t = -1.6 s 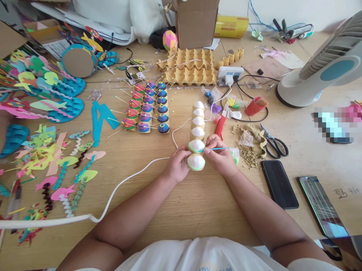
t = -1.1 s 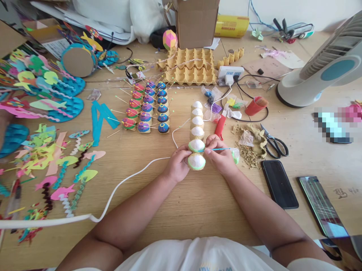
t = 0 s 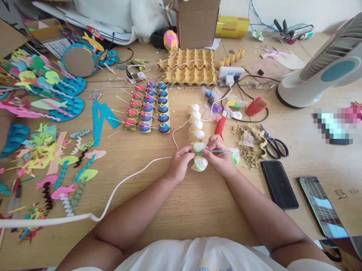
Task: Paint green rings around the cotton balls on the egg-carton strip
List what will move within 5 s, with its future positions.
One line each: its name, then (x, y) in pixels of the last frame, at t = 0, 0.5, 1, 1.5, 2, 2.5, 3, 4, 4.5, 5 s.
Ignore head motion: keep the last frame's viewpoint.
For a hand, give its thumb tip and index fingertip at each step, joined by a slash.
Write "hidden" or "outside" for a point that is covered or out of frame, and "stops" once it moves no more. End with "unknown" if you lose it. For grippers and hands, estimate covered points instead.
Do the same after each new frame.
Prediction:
thin blue sculpting tool: (217, 151) (217, 148) (217, 147) (216, 148) (217, 149) (217, 149) (217, 149) (217, 143) stops
left hand: (197, 153)/(198, 153) (198, 153)/(199, 153) (197, 147)/(199, 152) (198, 148)/(202, 152) (199, 148)/(203, 153) (199, 148)/(202, 153) (199, 148)/(202, 153) (198, 145)/(200, 149) (192, 145)/(191, 152) (191, 145)/(190, 139)
right hand: (202, 150)/(208, 154) (205, 146)/(210, 150) (206, 146)/(211, 150) (204, 145)/(210, 150) (204, 146)/(211, 151) (204, 145)/(212, 151) (204, 146)/(211, 152) (210, 141)/(213, 144) (205, 142)/(208, 146) (206, 142)/(210, 145)

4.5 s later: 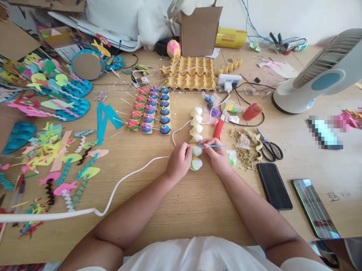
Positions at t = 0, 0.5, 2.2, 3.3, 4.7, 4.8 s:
thin blue sculpting tool: (212, 146) (213, 146) (242, 155) (217, 153) (210, 160) (210, 159)
clear plastic bag of green clay: (232, 157) (232, 157) (231, 144) (201, 148) (201, 147) (204, 146)
left hand: (191, 147)/(189, 153) (190, 146)/(189, 141) (187, 143)/(188, 137) (194, 146)/(193, 145) (198, 152)/(198, 153) (199, 153)/(200, 153)
right hand: (203, 144)/(206, 147) (204, 143)/(208, 146) (229, 146)/(239, 150) (203, 149)/(213, 149) (197, 159)/(201, 158) (198, 158)/(202, 158)

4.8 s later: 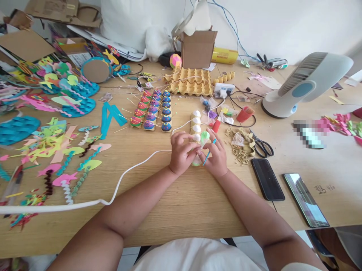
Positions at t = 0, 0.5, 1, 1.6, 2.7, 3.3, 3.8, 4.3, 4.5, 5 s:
thin blue sculpting tool: (209, 152) (210, 156) (217, 152) (219, 150) (216, 150) (220, 147) (219, 144) (219, 148) stops
right hand: (197, 151)/(201, 150) (203, 150)/(203, 155) (208, 144)/(205, 141) (210, 140)/(210, 145) (206, 141)/(207, 143) (211, 138)/(210, 143) (210, 139)/(208, 132) (206, 141)/(212, 145) (207, 140)/(214, 147) (209, 141)/(210, 148)

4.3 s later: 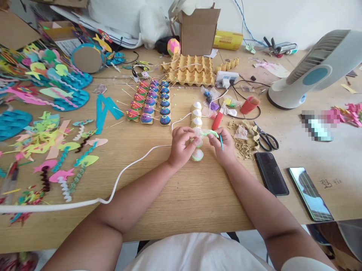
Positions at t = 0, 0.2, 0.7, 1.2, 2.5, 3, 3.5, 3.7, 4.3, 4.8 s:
thin blue sculpting tool: (221, 142) (222, 143) (221, 144) (220, 145) (216, 147) (218, 149) (218, 146) (218, 146) (220, 146) (220, 150)
clear plastic bag of green clay: (206, 134) (207, 135) (205, 137) (205, 140) (206, 143) (206, 143) (206, 143) stops
left hand: (199, 138)/(197, 138) (199, 139)/(200, 141) (199, 137)/(200, 135) (201, 140)/(202, 137) (203, 143)/(203, 140) (204, 144)/(203, 140) (203, 143)/(203, 139) (204, 144)/(205, 139) stops
right hand: (208, 134)/(214, 138) (209, 133)/(216, 140) (211, 134)/(212, 142) (208, 137)/(212, 144) (207, 140)/(208, 148) (208, 140)/(208, 152) (207, 139)/(208, 148) (206, 141)/(208, 150) (207, 139)/(209, 151) (207, 139)/(211, 151)

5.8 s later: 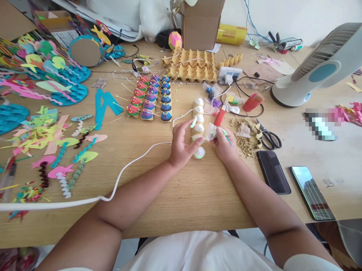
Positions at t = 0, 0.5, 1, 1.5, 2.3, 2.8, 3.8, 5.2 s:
thin blue sculpting tool: (227, 140) (223, 141) (225, 141) (222, 144) (227, 135) (214, 146) stops
clear plastic bag of green clay: (214, 133) (208, 133) (206, 135) (209, 138) (222, 134) stops
small piece of light green clay: (193, 123) (196, 123) (190, 123) (192, 128) (193, 132) (202, 139) (205, 137) (204, 137)
left hand: (203, 139)/(194, 120) (203, 137)/(196, 120) (200, 136)/(191, 120) (203, 138)/(194, 126) (181, 126)/(193, 132) unknown
right hand: (216, 127)/(212, 135) (208, 133)/(205, 136) (210, 132)/(208, 136) (204, 137)/(206, 138) (216, 130)/(220, 121) (200, 142)/(201, 139) (208, 138)/(207, 145) (209, 136)/(206, 145)

